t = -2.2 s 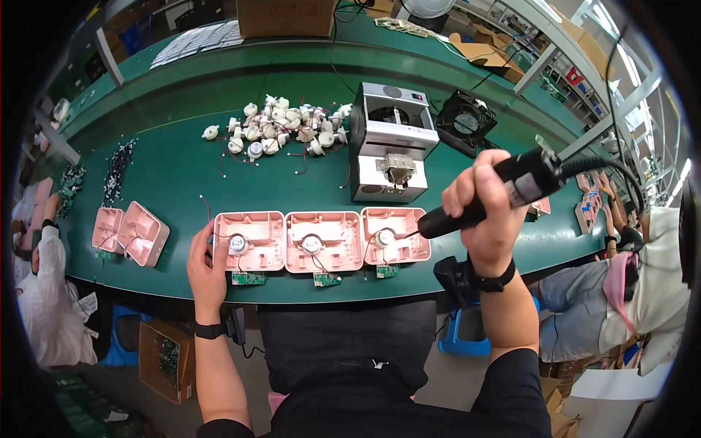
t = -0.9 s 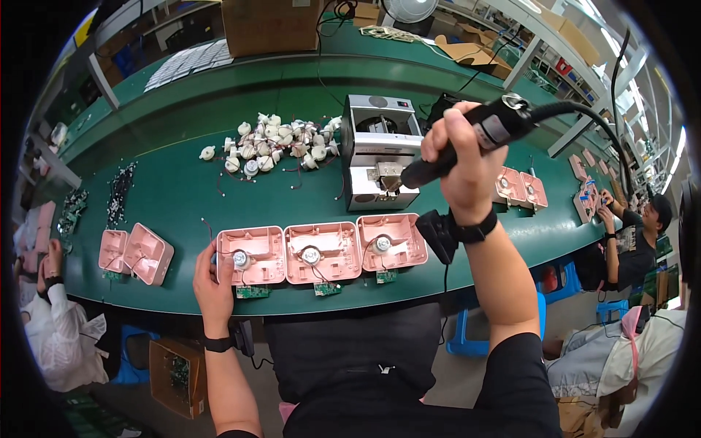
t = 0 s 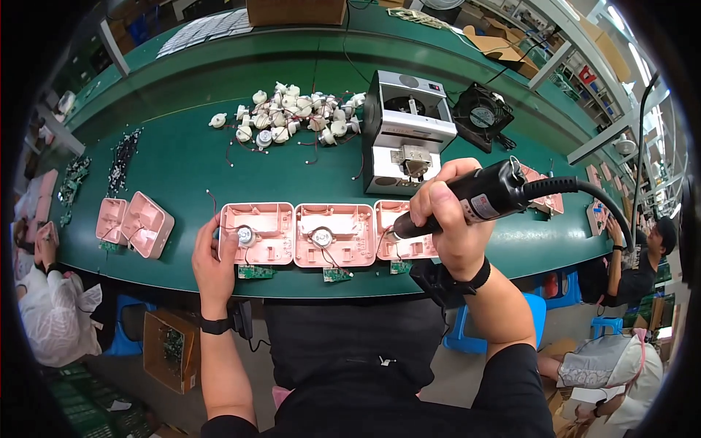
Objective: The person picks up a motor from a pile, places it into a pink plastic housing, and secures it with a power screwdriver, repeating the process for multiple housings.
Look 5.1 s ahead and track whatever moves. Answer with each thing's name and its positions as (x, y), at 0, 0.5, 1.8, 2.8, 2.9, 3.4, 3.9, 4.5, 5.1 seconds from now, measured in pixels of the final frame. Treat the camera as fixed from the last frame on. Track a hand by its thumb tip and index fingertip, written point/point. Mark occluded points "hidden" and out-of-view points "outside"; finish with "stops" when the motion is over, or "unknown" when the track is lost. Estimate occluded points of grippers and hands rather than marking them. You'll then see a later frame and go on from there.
black power screwdriver: (464, 200) (471, 188) (474, 197) (490, 127) (492, 131) (434, 194) (427, 187) (519, 133) (462, 193)
pink housing with motor: (256, 233) (274, 231) (310, 226) (310, 225) (310, 225) (310, 225) (310, 225) (369, 229) (369, 229)
pink housing with motor: (334, 234) (355, 228) (392, 228) (386, 227) (386, 227) (386, 227) (386, 227) (444, 222) (437, 228)
pink housing with motor: (406, 229) (426, 220) (453, 227) (454, 225) (454, 225) (454, 225) (454, 225) (491, 220) (489, 227)
left hand: (233, 235)/(219, 218) (249, 240)/(232, 217) (289, 227)/(269, 200) (292, 228)/(270, 201) (293, 229)/(270, 202) (295, 230)/(271, 203) (296, 226)/(273, 198) (358, 234)/(327, 205) (356, 232)/(333, 200)
right hand: (432, 186)/(441, 177) (442, 178)/(448, 170) (443, 180)/(450, 171) (481, 100)/(480, 98) (478, 102)/(477, 100) (387, 188)/(402, 173) (384, 180)/(397, 166) (503, 105)/(502, 102) (424, 178)/(433, 168)

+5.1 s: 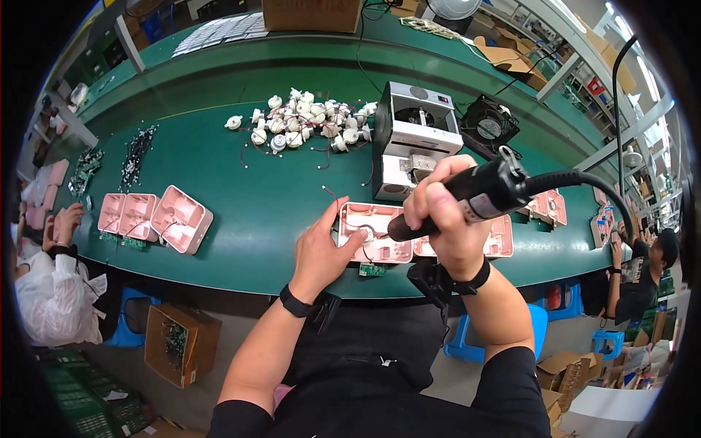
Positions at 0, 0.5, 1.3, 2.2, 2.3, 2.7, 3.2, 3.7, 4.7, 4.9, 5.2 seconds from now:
black power screwdriver: (462, 199) (435, 202) (466, 191) (443, 184) (437, 194) (297, 209) (287, 212) (315, 211) (343, 223) (328, 224) (431, 277)
pink housing with motor: (376, 232) (378, 228) (378, 228) (378, 228) (378, 228) (378, 228) (388, 212) (450, 228) (554, 240) (548, 244) (548, 244)
pink housing with motor: (440, 234) (448, 228) (448, 228) (448, 228) (448, 228) (448, 228) (448, 228) (502, 229) (583, 246) (573, 247) (573, 247)
pink housing with motor: (491, 235) (495, 231) (495, 231) (495, 231) (495, 231) (495, 231) (495, 231) (541, 230) (598, 248) (591, 242) (591, 242)
left hand: (364, 234)/(343, 203) (364, 234)/(345, 202) (367, 245)/(341, 203) (362, 242)/(338, 202) (343, 243)/(324, 211) (329, 262)/(325, 236) (317, 239)/(307, 241) (341, 243)/(331, 244) (369, 255)/(357, 256) (359, 266)/(349, 267) (411, 314)/(396, 300)
right hand: (429, 184)/(437, 176) (397, 191)/(407, 181) (442, 170)/(445, 161) (394, 173)/(410, 159) (388, 183)/(406, 168) (291, 218)/(305, 205) (349, 222)/(361, 205) (414, 241)/(424, 223) (531, 242)/(535, 231) (513, 233)/(527, 219) (397, 306)/(391, 274)

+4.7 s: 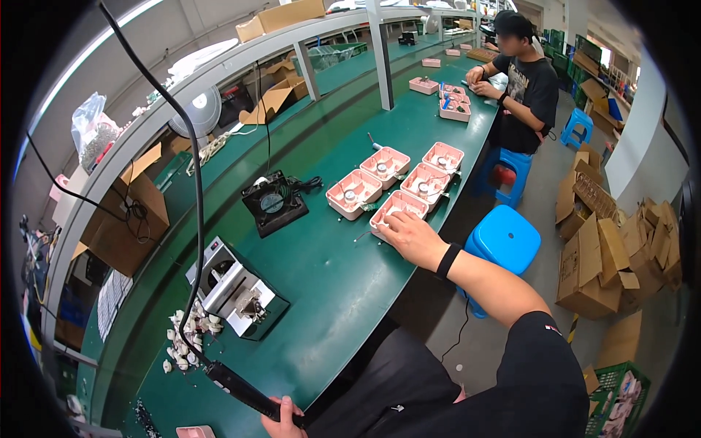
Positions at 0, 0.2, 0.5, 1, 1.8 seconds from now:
black power screwdriver: (252, 396) (247, 405) (322, 378) (320, 392) (313, 395)
pink housing with motor: (399, 216) (390, 235) stops
pink housing with motor: (425, 184) (414, 204) stops
pink housing with motor: (442, 159) (427, 171) stops
empty pink housing: (195, 433) (195, 433) (195, 433) outside outside
left hand: (284, 397)/(282, 402) (287, 407)/(285, 411) (339, 408)/(330, 403) outside outside
right hand: (390, 238)/(382, 227) (364, 260)/(358, 240) (319, 416)/(304, 397) (309, 397)/(305, 387) (306, 404)/(304, 394)

